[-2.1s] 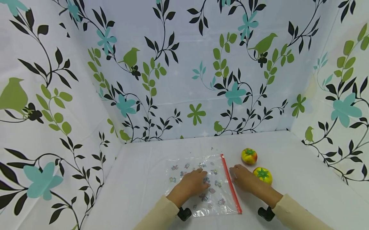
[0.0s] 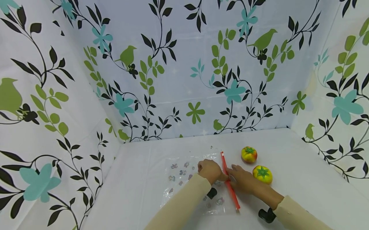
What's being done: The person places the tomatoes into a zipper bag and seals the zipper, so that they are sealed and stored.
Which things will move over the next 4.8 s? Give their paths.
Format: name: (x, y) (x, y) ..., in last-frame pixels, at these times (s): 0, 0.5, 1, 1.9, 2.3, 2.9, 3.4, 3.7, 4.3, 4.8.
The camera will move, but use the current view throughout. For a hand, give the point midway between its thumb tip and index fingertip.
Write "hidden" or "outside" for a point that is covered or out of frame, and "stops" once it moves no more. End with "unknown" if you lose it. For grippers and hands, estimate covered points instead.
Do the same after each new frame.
left hand: (217, 175) (214, 176) (208, 176) (198, 179) (197, 175) (195, 175) stops
right hand: (223, 177) (223, 179) (222, 178) (222, 178) (222, 177) (228, 169) (248, 165) (257, 169) (262, 174) (261, 174)

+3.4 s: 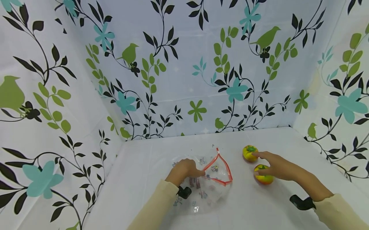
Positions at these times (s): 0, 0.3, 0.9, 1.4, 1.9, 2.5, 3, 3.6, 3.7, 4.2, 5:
yellow-red tomato: (264, 174) (264, 174) (264, 174) (264, 174) (261, 172) (242, 164) (226, 168) (218, 171) (217, 172) (215, 171) (212, 169)
right hand: (250, 164) (259, 167) (263, 173) (262, 173) (260, 171) (241, 165) (224, 167) (217, 172) (216, 173) (217, 174) (213, 177)

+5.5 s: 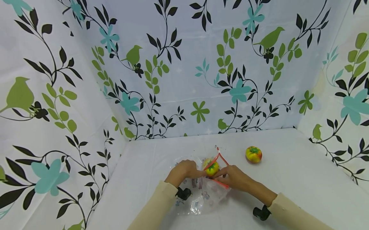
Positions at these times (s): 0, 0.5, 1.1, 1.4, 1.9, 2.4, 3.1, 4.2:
yellow-red tomato: (211, 167) (209, 165) (208, 160) stops
right hand: (212, 179) (208, 177) (209, 174) (210, 175) (212, 175) (218, 172) (236, 153) (252, 153)

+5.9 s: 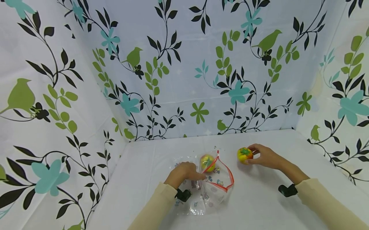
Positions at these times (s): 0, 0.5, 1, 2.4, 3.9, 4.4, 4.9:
yellow-red tomato: (245, 155) (235, 159) (226, 167) (216, 176) stops
left hand: (197, 176) (197, 177) (197, 176) (197, 176) (198, 161) (208, 149) (209, 152)
right hand: (243, 155) (233, 159) (225, 166) (215, 176) (230, 193) (228, 203) (229, 203)

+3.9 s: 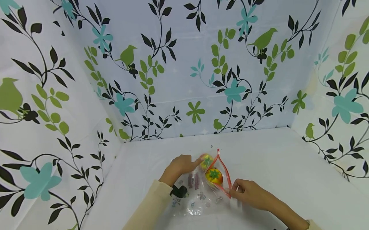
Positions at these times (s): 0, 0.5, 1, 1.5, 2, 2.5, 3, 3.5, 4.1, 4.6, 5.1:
clear zipper bag with red seal: (199, 185) (199, 186) (200, 188) (198, 194) (199, 198) (198, 197) (200, 198) (205, 201) stops
yellow-red tomato: (206, 162) (206, 162) (205, 164) (196, 169) (191, 175) (186, 176) (186, 180) (188, 186) (187, 186) stops
yellow-red tomato: (214, 177) (214, 177) (214, 178) (212, 178) (209, 180) (205, 176) (205, 181) (207, 183) (205, 184) stops
left hand: (194, 161) (204, 148) (205, 152) (194, 157) (182, 160) (171, 164) (169, 167) (168, 174) (168, 174) (168, 166) (168, 165)
right hand: (227, 193) (225, 203) (226, 203) (229, 191) (230, 178) (228, 172) (230, 170) (229, 166) (226, 166) (225, 165) (211, 157)

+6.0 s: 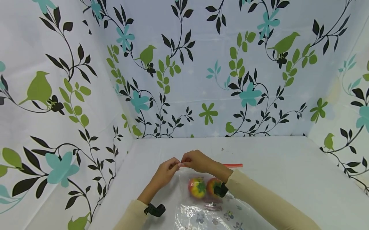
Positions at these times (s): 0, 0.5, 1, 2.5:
right hand: (178, 166) (178, 166) (181, 167) (229, 163)

